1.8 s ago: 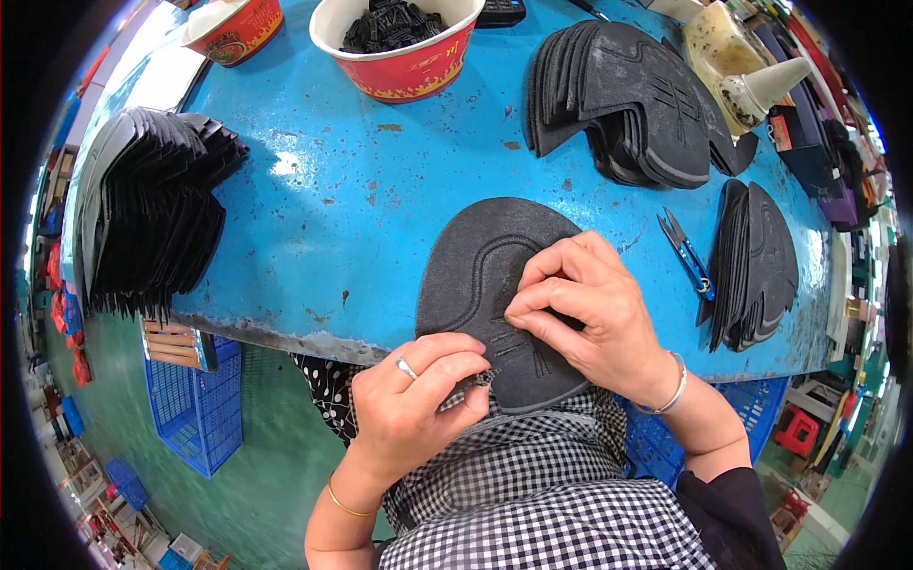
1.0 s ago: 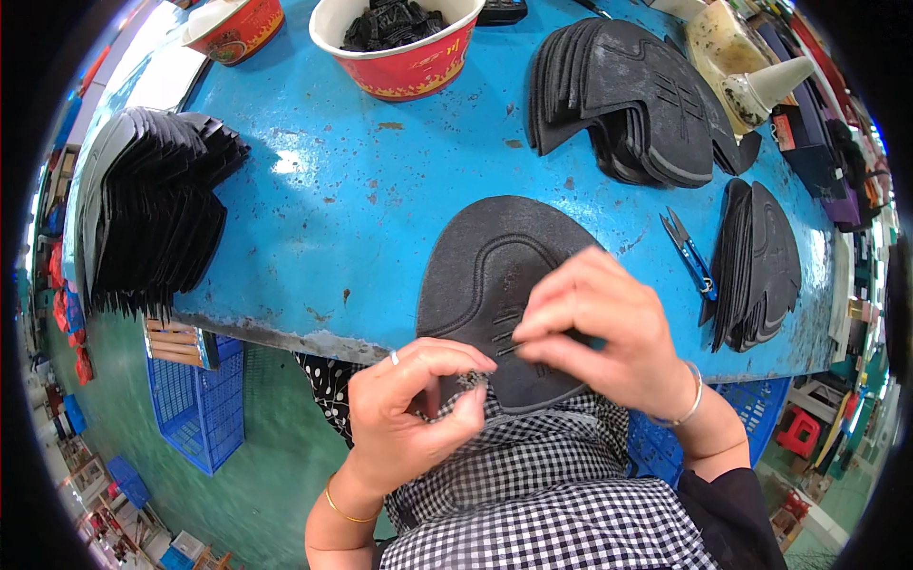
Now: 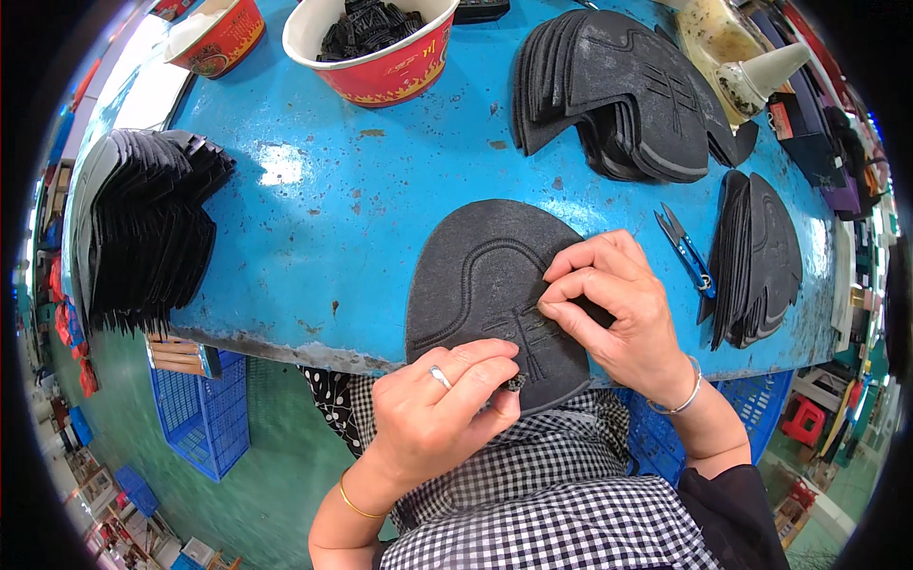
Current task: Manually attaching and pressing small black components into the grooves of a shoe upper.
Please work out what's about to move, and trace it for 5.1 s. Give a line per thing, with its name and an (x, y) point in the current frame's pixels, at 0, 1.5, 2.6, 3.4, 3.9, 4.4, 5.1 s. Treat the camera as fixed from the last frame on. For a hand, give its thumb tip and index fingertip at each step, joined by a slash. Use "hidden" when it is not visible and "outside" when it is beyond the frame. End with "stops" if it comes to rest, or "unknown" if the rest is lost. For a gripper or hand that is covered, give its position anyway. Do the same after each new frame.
black shoe upper: (772, 259) (774, 241) (503, 296) stops
bunch of small black strips: (511, 382) (378, 353) (388, 398) (476, 411) (459, 396) (483, 381) (504, 391)
left hand: (497, 379)/(504, 370) (391, 357)/(390, 351) (416, 383)/(414, 373) (485, 415)/(483, 400) (458, 386)/(462, 376) (459, 376)/(471, 369) (492, 388)/(502, 372)
right hand: (550, 309)/(556, 302) (809, 238)/(818, 230) (613, 275)/(625, 242) (522, 406)/(518, 394) (521, 329)/(528, 319) (522, 323)/(537, 317) (552, 315)/(559, 305)

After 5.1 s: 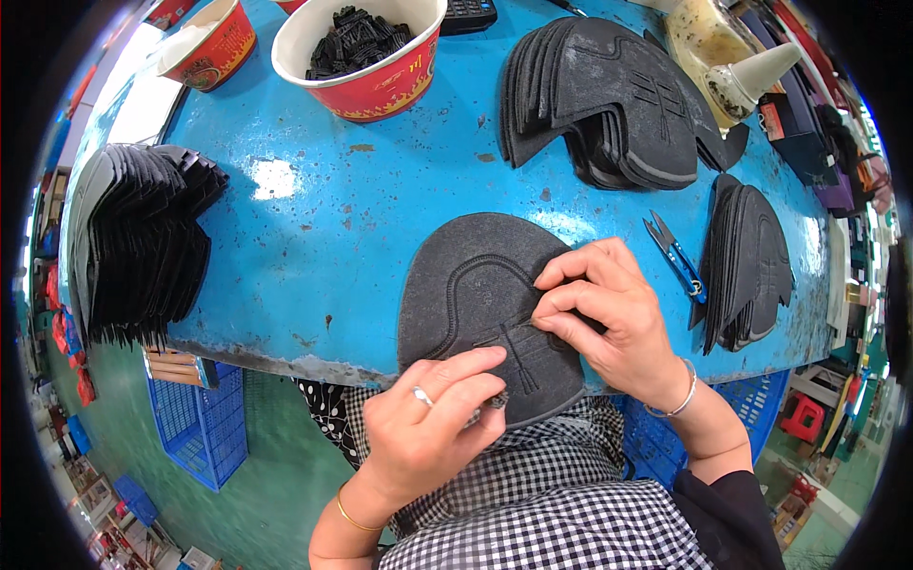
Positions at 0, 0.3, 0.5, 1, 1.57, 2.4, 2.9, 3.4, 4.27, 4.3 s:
bunch of small black strips: (495, 400) (507, 394) (495, 394) (453, 393) (516, 447) (496, 450) (497, 445) (414, 422) (467, 401) (461, 408)
left hand: (484, 397)/(493, 382) (483, 391)/(499, 379) (484, 387)/(502, 374) (433, 400)/(463, 383) (430, 411)/(468, 415) (502, 445)/(498, 430) (503, 452)/(497, 432) (437, 419)/(420, 414) (454, 400)/(460, 397) (455, 400)/(458, 399)
right hand: (541, 324)/(548, 314) (536, 323)/(543, 313) (536, 321)/(556, 316) (492, 438)/(492, 380) (506, 478)/(506, 423) (512, 456)/(517, 441) (518, 443)/(520, 437) (532, 360)/(537, 355) (527, 344)/(533, 339) (528, 343)/(535, 337)

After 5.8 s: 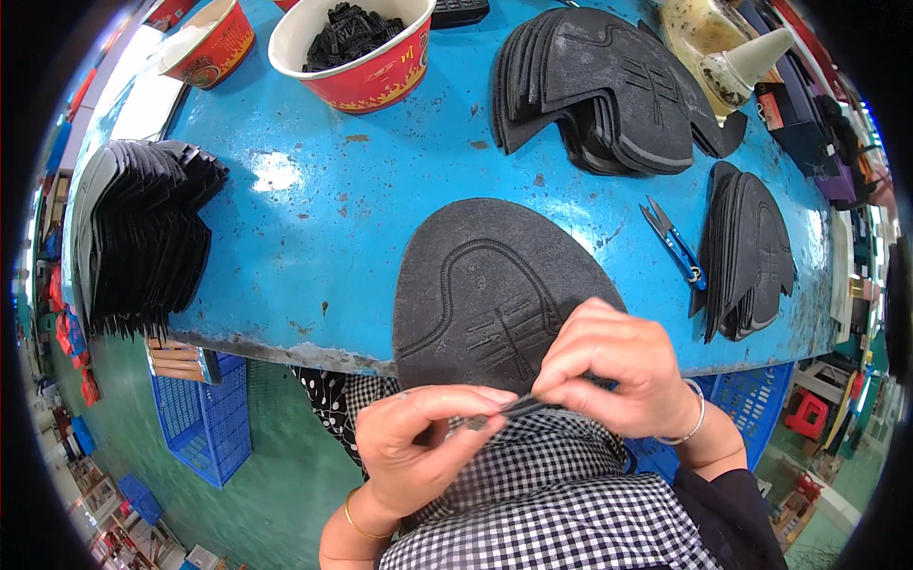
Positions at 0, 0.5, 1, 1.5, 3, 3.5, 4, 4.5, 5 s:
bunch of small black strips: (479, 422) (508, 396) (516, 412) (525, 431) hidden (489, 439) (518, 444) (460, 431) hidden
left hand: (499, 413)/(494, 399) (483, 392)/(498, 384) (488, 380)/(505, 369) (526, 429)/(528, 417) (474, 404)/(481, 391) (491, 436)/(497, 425) (515, 442)/(520, 425) (484, 418)/(477, 416) (498, 402)/(511, 395)
right hand: (543, 399)/(545, 391) (555, 325)/(559, 315) (554, 314)/(573, 314) (540, 438)/(539, 419) (526, 352)/(532, 341) (541, 415)/(541, 402) (528, 444)/(531, 427) (560, 354)/(565, 345) (557, 334)/(564, 324)

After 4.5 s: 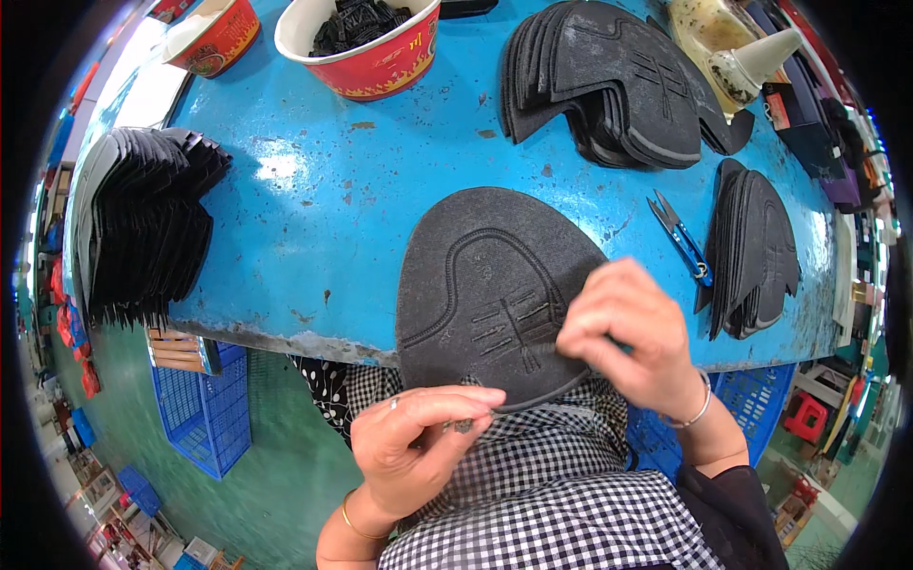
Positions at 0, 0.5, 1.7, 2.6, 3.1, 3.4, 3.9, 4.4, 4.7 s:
black shoe upper: (765, 249) (765, 249) (764, 249) (506, 294) (500, 284) stops
bunch of small black strips: (461, 425) hidden hidden hidden (484, 429) (497, 426) (444, 411) (483, 390) (480, 389)
left hand: (486, 412)/(479, 410) (500, 396)/(514, 389) (410, 359)/(408, 352) (394, 359)/(397, 349) (497, 437)/(494, 407) (503, 426)/(497, 409) (458, 396)/(454, 390) (466, 389)/(474, 379) (464, 386)/(476, 381)
right hand: (564, 347)/(570, 338) (561, 327)/(568, 317) (773, 240)/(786, 221) (554, 264)/(549, 215) (503, 438)/(496, 414) (514, 428)/(520, 411) (537, 327)/(546, 317) (522, 332)/(535, 325) (521, 331)/(535, 324)

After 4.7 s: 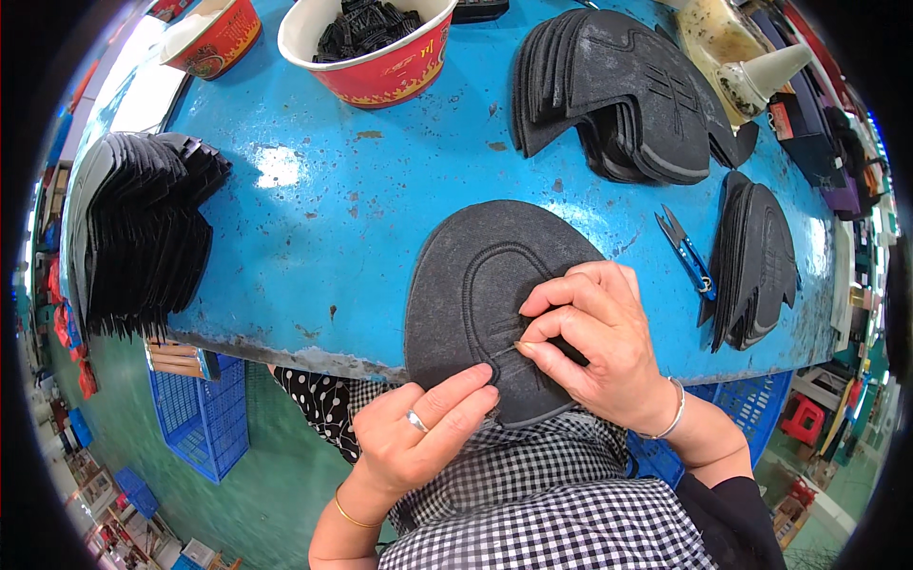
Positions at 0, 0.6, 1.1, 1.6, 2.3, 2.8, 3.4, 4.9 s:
bunch of small black strips: (487, 401) (481, 399) (526, 433) (514, 409) (529, 429) (540, 442) (501, 440) (529, 446)
left hand: (470, 398)/(483, 394) (468, 389)/(480, 377) (522, 432)/(525, 416) (493, 398)/(509, 393) (513, 384)/(518, 377) (537, 445)/(536, 429) (517, 430)/(512, 424) (530, 443)/(524, 432)
right hand: (528, 345)/(542, 338) (544, 334)/(557, 319) (541, 438)/(544, 423) (575, 333)/(581, 323) (569, 329)/(587, 328) (555, 446)/(556, 428) (577, 389)/(585, 383) (544, 451)/(544, 434)

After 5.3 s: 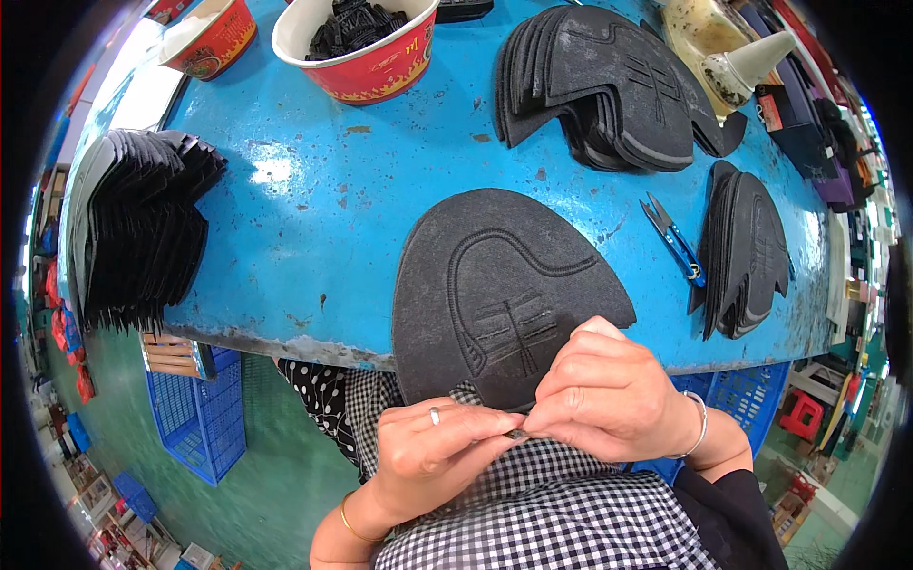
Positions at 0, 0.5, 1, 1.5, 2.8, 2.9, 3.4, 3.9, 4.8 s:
bunch of small black strips: (515, 433) (478, 417) (433, 417) (385, 414) (535, 459) (529, 461) (520, 455) (503, 445) (470, 410)
left hand: (509, 432)/(510, 420) (471, 409)/(470, 403) (471, 399)/(476, 393) (410, 408)/(417, 404) (485, 449)/(518, 445) (509, 465)/(531, 441) (515, 453)/(520, 436) (511, 451)/(519, 428) (483, 415)/(481, 394)
right hand: (532, 436)/(536, 423) (532, 351)/(537, 343) (528, 355)/(541, 337) (580, 324)/(603, 314) (534, 474)/(529, 449) (533, 473)/(524, 449) (534, 455)/(532, 441) (537, 441)/(535, 432) (518, 402)/(520, 390)

